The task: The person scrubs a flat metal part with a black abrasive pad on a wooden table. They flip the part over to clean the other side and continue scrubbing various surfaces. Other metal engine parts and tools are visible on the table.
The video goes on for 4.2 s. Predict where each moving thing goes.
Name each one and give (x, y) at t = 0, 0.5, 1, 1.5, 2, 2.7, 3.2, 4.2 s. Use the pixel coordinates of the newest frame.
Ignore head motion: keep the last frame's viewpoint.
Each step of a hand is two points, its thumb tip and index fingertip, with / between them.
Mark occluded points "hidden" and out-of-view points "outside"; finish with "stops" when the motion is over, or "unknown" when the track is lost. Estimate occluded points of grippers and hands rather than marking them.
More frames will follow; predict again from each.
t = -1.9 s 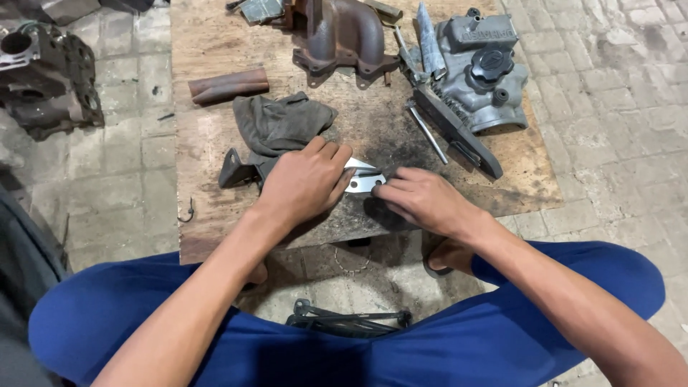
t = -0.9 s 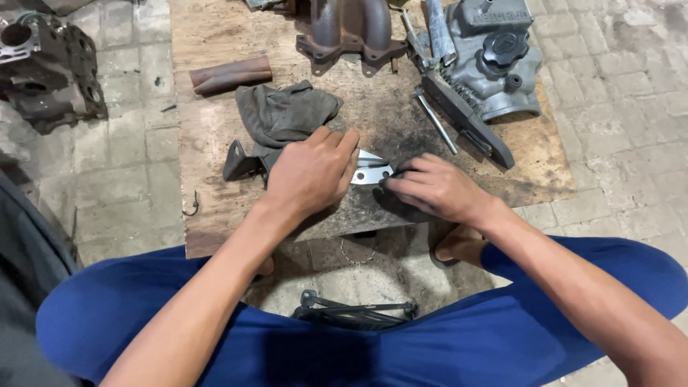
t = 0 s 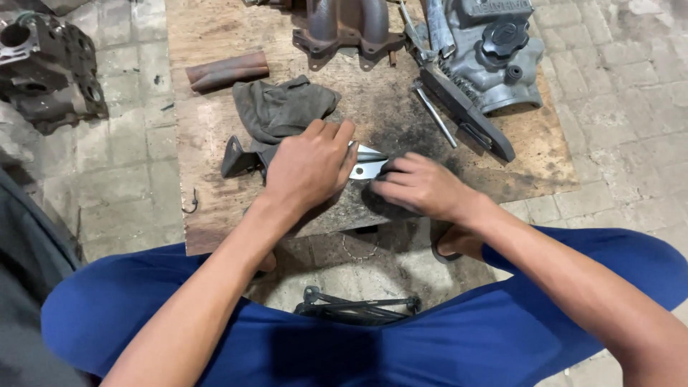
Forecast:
black abrasive pad: (387, 170) (404, 158) (398, 155) (390, 152) (399, 148) (399, 150) (413, 142) (404, 151)
right hand: (380, 193)/(374, 189) (403, 164)/(399, 142) (390, 171)/(397, 147) (376, 178)/(387, 156) (392, 175)/(400, 153) (397, 173)/(403, 156) (415, 143)/(411, 140) (401, 156)/(399, 148)

